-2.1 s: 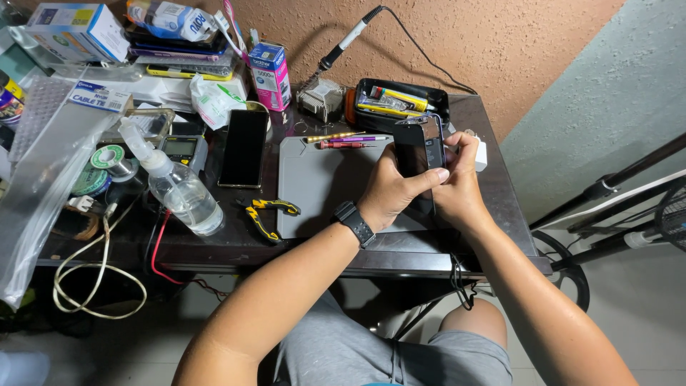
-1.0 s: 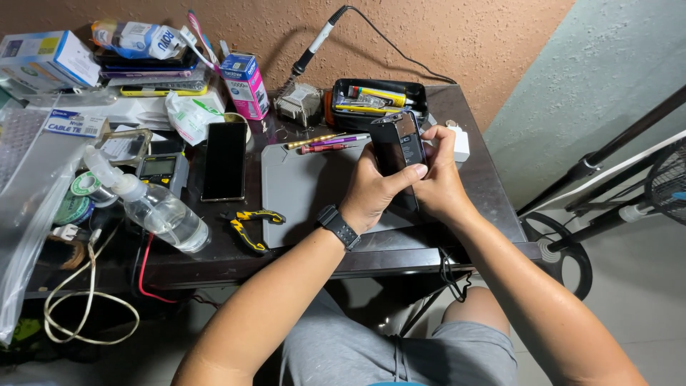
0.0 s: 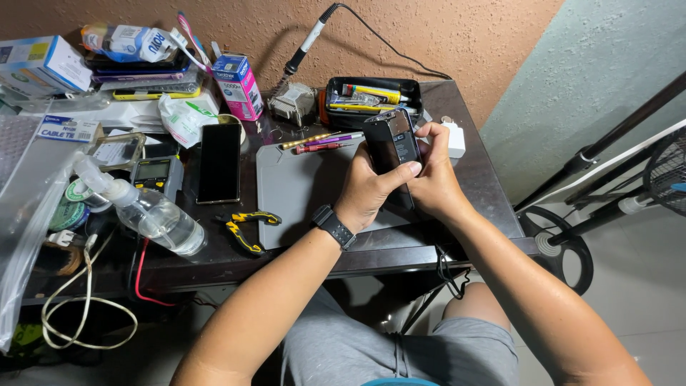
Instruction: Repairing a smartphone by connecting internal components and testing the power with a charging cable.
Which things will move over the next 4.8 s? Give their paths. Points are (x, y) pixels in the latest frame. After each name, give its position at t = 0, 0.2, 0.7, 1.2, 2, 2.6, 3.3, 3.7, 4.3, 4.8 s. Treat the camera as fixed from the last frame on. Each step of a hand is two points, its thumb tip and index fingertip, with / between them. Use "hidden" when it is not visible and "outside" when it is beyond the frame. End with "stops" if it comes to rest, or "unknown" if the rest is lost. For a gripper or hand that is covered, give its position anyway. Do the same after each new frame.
purple-framed smartphone with loose screen: (393, 154) (393, 154) (393, 155) (393, 154) (393, 155) (391, 152) (392, 152) (400, 156) (402, 158) (407, 157)
left hand: (432, 156)/(402, 135) (430, 157)/(403, 136) (431, 157)/(402, 137) (431, 158)/(402, 139) (429, 158)/(401, 137) (417, 154)/(398, 141) (411, 144)/(397, 136) (414, 157)/(403, 139) (418, 162)/(410, 141) (415, 152)/(403, 136)
right hand: (391, 168)/(418, 136) (391, 169)/(417, 136) (391, 169)/(418, 136) (392, 167)/(419, 136) (391, 170)/(418, 135) (398, 160)/(414, 132) (404, 162)/(413, 135) (408, 152)/(419, 148) (412, 153)/(419, 152) (438, 142)/(423, 134)

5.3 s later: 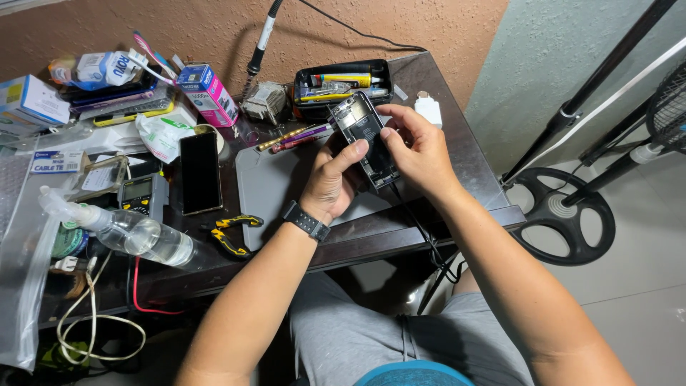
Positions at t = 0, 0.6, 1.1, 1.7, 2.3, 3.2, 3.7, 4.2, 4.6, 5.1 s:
purple-framed smartphone with loose screen: (366, 142) (366, 141) (366, 142) (365, 144) (364, 143) (339, 141) (348, 139) (350, 140) (352, 142) (353, 147)
left hand: (372, 139)/(362, 122) (371, 138)/(363, 122) (370, 139)/(362, 122) (373, 141)/(365, 124) (374, 137)/(363, 125) (348, 128)/(337, 146) (343, 122)/(349, 125) (337, 122)/(350, 119) (333, 119)/(348, 115) (323, 128)/(345, 128)
right hand: (386, 129)/(379, 108) (387, 130)/(385, 120) (386, 132)/(383, 115) (386, 132)/(382, 116) (385, 133)/(381, 117) (368, 160)/(359, 151) (358, 179)/(366, 153) (366, 173)/(366, 141) (365, 173)/(369, 144) (366, 177)/(366, 132)

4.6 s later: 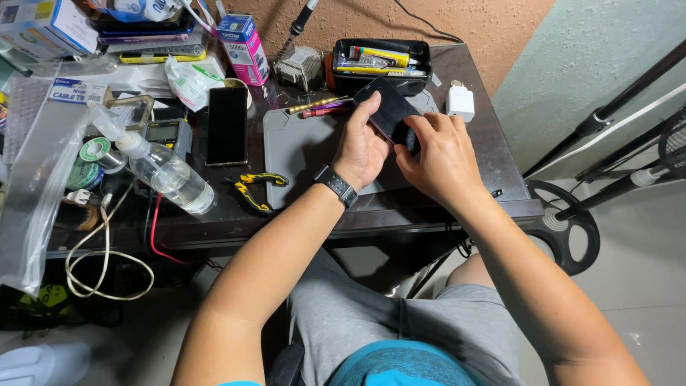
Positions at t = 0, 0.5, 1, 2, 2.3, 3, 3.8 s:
purple-framed smartphone with loose screen: (392, 115) (396, 119) (374, 158) (394, 163) (398, 166) stops
black multi-head charging cable: (463, 242) (463, 242) (463, 242) (487, 209) (491, 202) (529, 177) (489, 171)
left hand: (380, 87)/(391, 88) (375, 92)/(388, 99) (355, 187)/(342, 129) (384, 186)/(405, 124) (389, 189)/(407, 127) (395, 186)/(410, 129) (401, 193)/(411, 136)
right hand: (399, 148)/(408, 119) (404, 150)/(410, 106) (400, 177)/(392, 137) (497, 247)/(507, 231) (497, 243)/(502, 223) (537, 186)/(534, 177) (471, 172)/(467, 162)

